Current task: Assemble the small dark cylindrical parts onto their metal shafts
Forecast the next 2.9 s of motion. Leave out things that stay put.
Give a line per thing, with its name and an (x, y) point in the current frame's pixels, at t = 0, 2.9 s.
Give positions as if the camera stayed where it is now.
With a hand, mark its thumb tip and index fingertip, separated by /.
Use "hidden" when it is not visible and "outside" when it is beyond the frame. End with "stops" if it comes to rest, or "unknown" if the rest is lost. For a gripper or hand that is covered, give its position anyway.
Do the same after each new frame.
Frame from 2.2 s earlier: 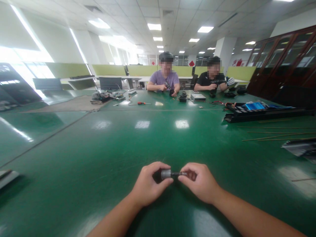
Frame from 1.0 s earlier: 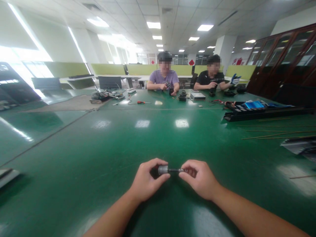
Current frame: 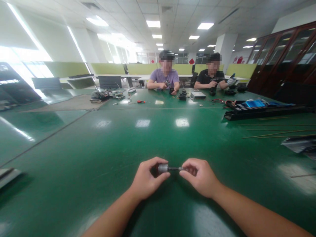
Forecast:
small dark cylindrical part: (182, 169) (172, 189)
left hand: (169, 173)/(168, 165) (121, 194)/(118, 182)
right hand: (181, 172)/(183, 174) (171, 196)/(176, 190)

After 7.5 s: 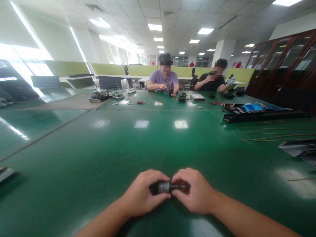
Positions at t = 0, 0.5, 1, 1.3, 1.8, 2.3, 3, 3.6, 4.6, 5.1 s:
silver cylinder with metal shaft: (165, 188) (165, 188) (166, 188) (166, 187) (165, 187) (165, 187) (164, 186) (163, 184) (161, 180) (160, 178)
small dark cylindrical part: (171, 188) (171, 188) (172, 188) (172, 187) (172, 187) (172, 187) (172, 186) (174, 184) (175, 180) (176, 179)
left hand: (167, 195)/(170, 185) (168, 195)/(170, 185) (169, 195)/(171, 185) (168, 194)/(170, 184) (167, 194)/(170, 184) (167, 193)/(170, 183) (167, 192)/(169, 182) (166, 191)/(168, 181) (164, 186)/(165, 176) (163, 184)/(165, 175)
right hand: (177, 194)/(174, 187) (176, 195)/(173, 188) (175, 194)/(174, 191) (175, 194)/(174, 192) (176, 194)/(175, 191) (174, 193)/(175, 191) (174, 191)/(177, 189) (175, 189)/(178, 189) (176, 185)/(179, 186) (176, 184)/(179, 186)

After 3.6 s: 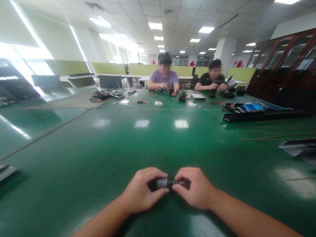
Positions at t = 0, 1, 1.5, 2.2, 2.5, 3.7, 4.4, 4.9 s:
silver cylinder with metal shaft: (163, 183) (160, 179) (159, 177) (159, 175) stops
small dark cylindrical part: (174, 182) (175, 179) (175, 178) (177, 176) stops
left hand: (166, 189)/(168, 179) (164, 184)/(165, 175) (163, 183)/(164, 174) (161, 181)/(163, 172) stops
right hand: (175, 188)/(177, 187) (176, 184)/(178, 185) (176, 182)/(179, 185) (177, 180)/(180, 183) stops

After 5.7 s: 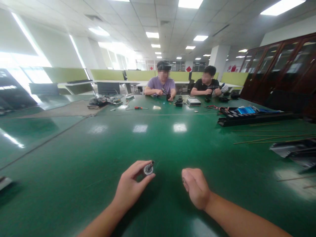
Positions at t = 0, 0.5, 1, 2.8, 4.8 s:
silver cylinder with metal shaft: (149, 169) (149, 172) (151, 175) hidden hidden
small dark cylindrical part: (184, 180) (182, 177) (182, 176) (168, 176) hidden
left hand: (153, 173)/(152, 163) (154, 176)/(152, 168) (156, 181)/(154, 172) (136, 185)/(128, 166) unknown
right hand: (184, 171)/(188, 190) (185, 168)/(187, 188) (182, 168)/(186, 185) (171, 166)/(168, 184) (176, 178)/(177, 199)

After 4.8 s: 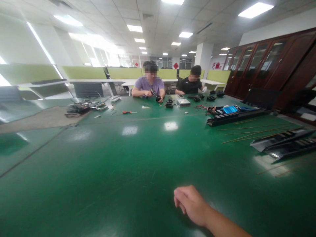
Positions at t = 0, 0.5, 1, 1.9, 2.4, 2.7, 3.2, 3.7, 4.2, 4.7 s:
right hand: (174, 189)/(177, 209) (173, 192)/(176, 208) (172, 200)/(174, 204) (178, 204)/(172, 194) (176, 203)/(171, 199) (174, 201)/(171, 198) (173, 199)/(171, 198) stops

